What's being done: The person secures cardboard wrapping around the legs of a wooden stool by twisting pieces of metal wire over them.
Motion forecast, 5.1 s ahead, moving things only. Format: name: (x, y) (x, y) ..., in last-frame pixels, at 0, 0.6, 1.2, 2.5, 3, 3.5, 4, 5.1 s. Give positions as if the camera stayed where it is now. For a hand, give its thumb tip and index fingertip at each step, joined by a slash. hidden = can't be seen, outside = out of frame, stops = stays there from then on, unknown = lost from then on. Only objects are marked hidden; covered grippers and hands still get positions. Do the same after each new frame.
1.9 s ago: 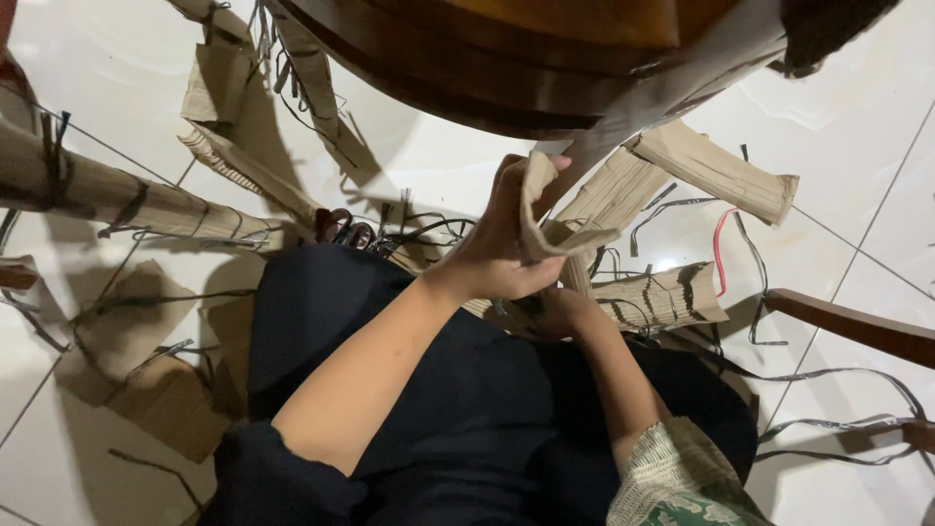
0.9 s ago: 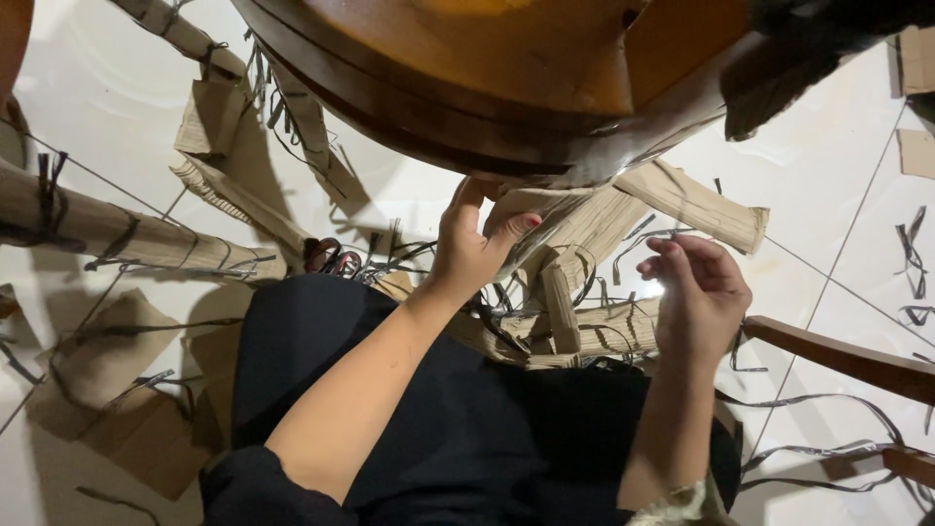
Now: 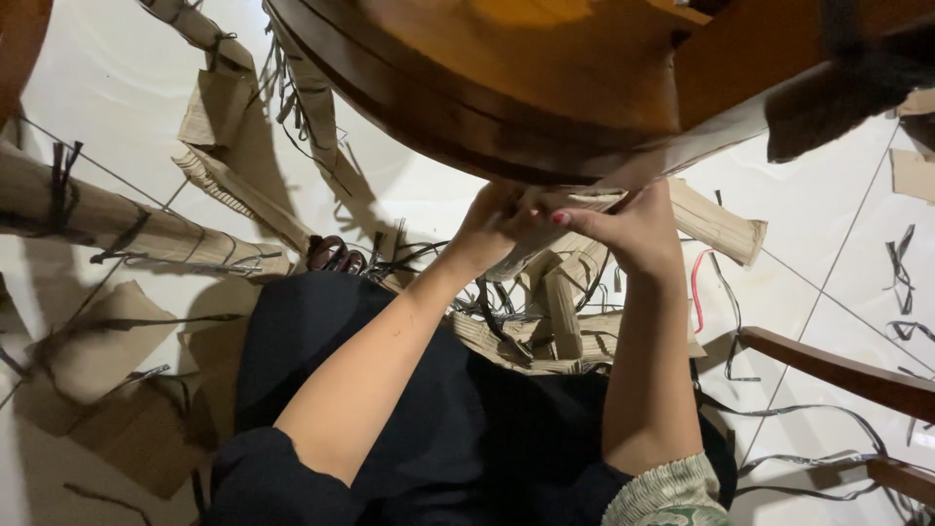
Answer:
corrugated cardboard sleeve: (541, 234) (536, 226) (558, 211) (587, 206) stops
black wire tie: hidden hidden hidden (630, 274) (631, 257) (591, 249) (580, 244) (626, 240)
left hand: (548, 205)/(543, 201) (505, 186)/(507, 191) (513, 254)/(523, 269) (572, 247)/(594, 236) (590, 230)/(605, 224) (591, 244)/(608, 232) (587, 256)/(600, 257) (580, 258)/(571, 263)
right hand: (549, 215)/(584, 153) (551, 202)/(578, 178) (545, 193)/(599, 183) (607, 230)/(608, 219) (617, 267)/(624, 260) (572, 266)/(592, 248) (587, 233)/(588, 226) (645, 236)/(608, 237)

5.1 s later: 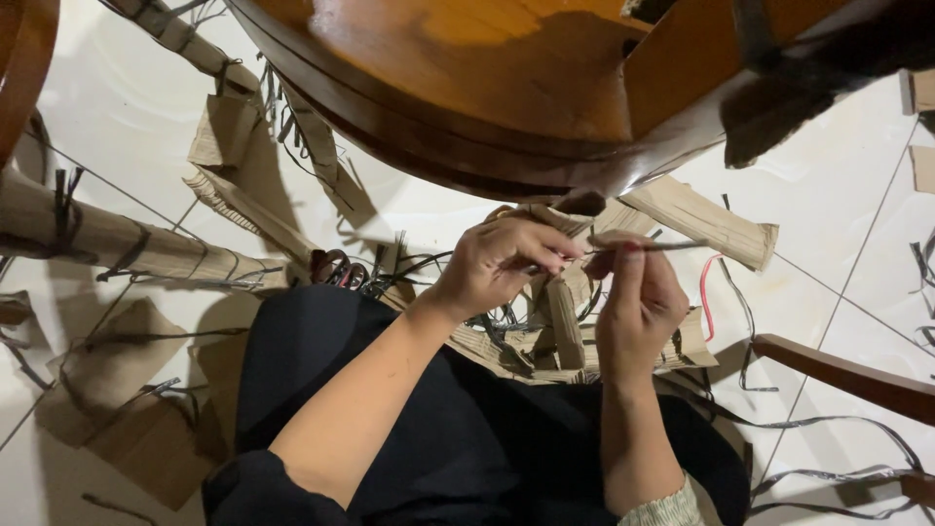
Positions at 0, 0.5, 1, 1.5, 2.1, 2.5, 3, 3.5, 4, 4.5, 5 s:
black wire tie: (614, 247) (564, 220) (567, 231) (572, 226) (579, 233) (591, 228) (599, 239) (585, 241) (567, 261) (581, 235) (572, 227)
left hand: (567, 266)/(558, 272) (527, 220)/(524, 227) (520, 231)/(512, 216) (559, 240)/(558, 230) (572, 265)/(568, 261) (583, 249)/(588, 244) (580, 242)/(590, 240) (571, 238)/(590, 237) (577, 239)/(595, 230) (574, 243)/(591, 224) (549, 230)/(562, 214)
right hand: (634, 243)/(597, 245) (604, 233)/(589, 251) (596, 208)/(579, 219) (598, 200)/(576, 215) (596, 205)/(580, 215) (605, 227)/(589, 238) (586, 307)/(569, 301) (592, 228)/(588, 246) (588, 229)/(580, 239) (589, 231)/(572, 242) (597, 227)/(572, 231)

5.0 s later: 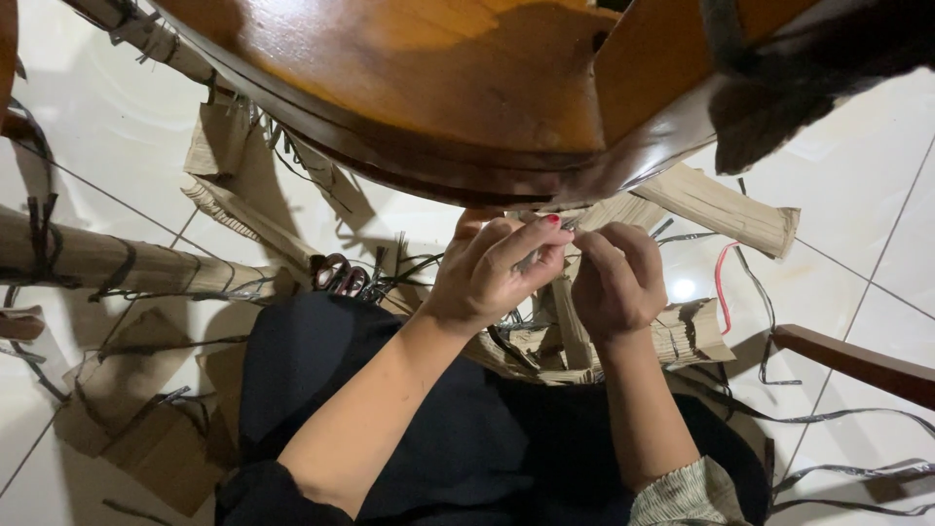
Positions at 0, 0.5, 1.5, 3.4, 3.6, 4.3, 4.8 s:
black wire tie: hidden hidden hidden (593, 262) (593, 262) (593, 262) (655, 232)
left hand: (547, 233)/(555, 219) (553, 236)/(552, 216) (561, 258)/(512, 229) outside outside unknown
right hand: (596, 229)/(570, 233) (591, 224)/(576, 236) (569, 248)/(574, 250) (558, 306)/(558, 295) (597, 300)/(598, 291) (601, 282)/(593, 284) (678, 260)/(677, 249)

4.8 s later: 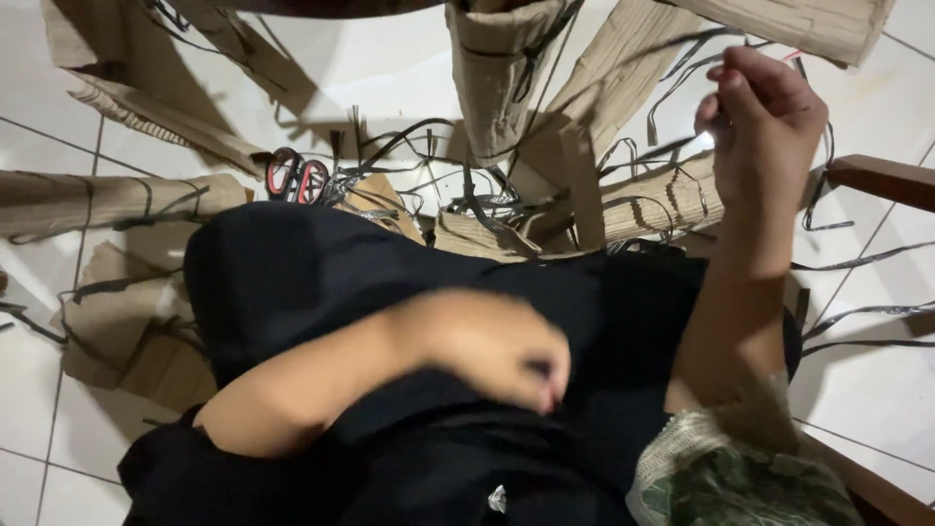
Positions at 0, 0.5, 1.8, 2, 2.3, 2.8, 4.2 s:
black wire tie: (687, 41) (632, 136) (578, 177) (593, 167) (626, 159) (546, 172) (505, 133)
narrow folded cardboard strip: (583, 187) (583, 187) (612, 207) (607, 178) stops
left hand: (549, 397)/(559, 391) (530, 283)/(534, 261) (531, 302)/(527, 280) (565, 231)/(546, 187) (592, 193)/(583, 209) (485, 168)/(477, 206) (457, 135)/(457, 137)
right hand: (717, 79)/(718, 63) (640, 150)/(640, 128) (580, 148)/(566, 162) (638, 106)/(625, 137) (739, 66)/(708, 100) (619, 142)/(613, 155) (557, 104)/(563, 101)

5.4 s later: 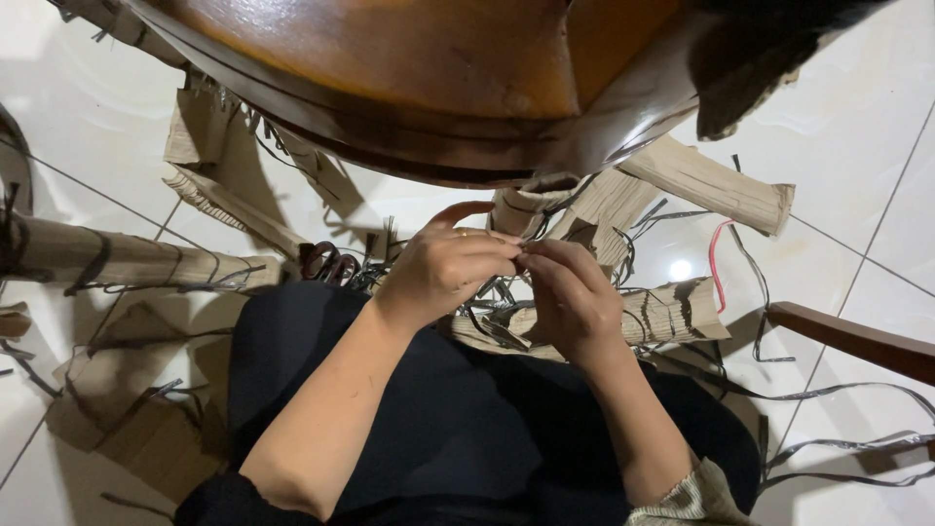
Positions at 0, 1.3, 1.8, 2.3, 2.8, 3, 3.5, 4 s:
black wire tie: (522, 251) (512, 266) (512, 238) (537, 228) (545, 243) (542, 250) (529, 246) (538, 237)
left hand: (498, 255)/(510, 274) (519, 279)/(503, 282) (466, 247)/(481, 257) (525, 268)/(538, 263) (526, 246)/(540, 251) (520, 244)/(538, 253) (515, 244)/(536, 259) (518, 240)/(538, 243)
right hand: (529, 259)/(515, 260) (516, 269)/(511, 269) (565, 216)/(555, 223) (558, 206)/(560, 214) (542, 261)/(550, 266) (527, 277)/(535, 277) (549, 247)/(530, 251) (540, 247)/(532, 255)

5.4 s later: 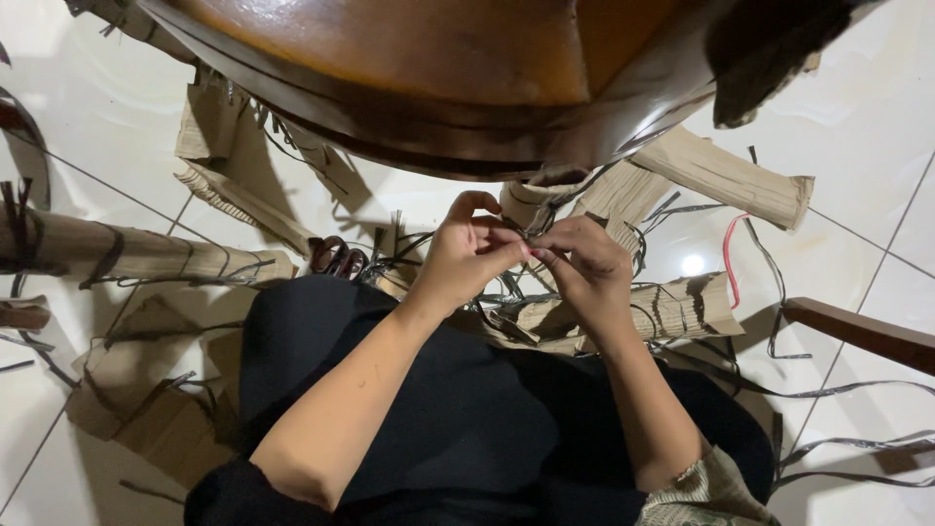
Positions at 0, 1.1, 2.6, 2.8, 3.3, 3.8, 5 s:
black wire tie: (631, 234) (631, 234) (621, 241) (619, 230) (613, 225) (609, 219) (564, 201)
narrow folded cardboard strip: hidden (619, 290) (571, 282) (573, 273) (567, 268) (564, 270) (553, 296)
left hand: (528, 249)/(504, 213) (514, 298)/(506, 285) (529, 340)/(518, 328) (526, 343)/(512, 340) (528, 344)/(511, 347) (531, 347)/(514, 346) (481, 219)/(486, 214)
right hand: (527, 245)/(529, 242) (714, 215)/(736, 201) (602, 279)/(604, 268) (626, 254)/(631, 245) (607, 232)/(645, 212) (592, 244)/(627, 214) (559, 204)/(556, 199)

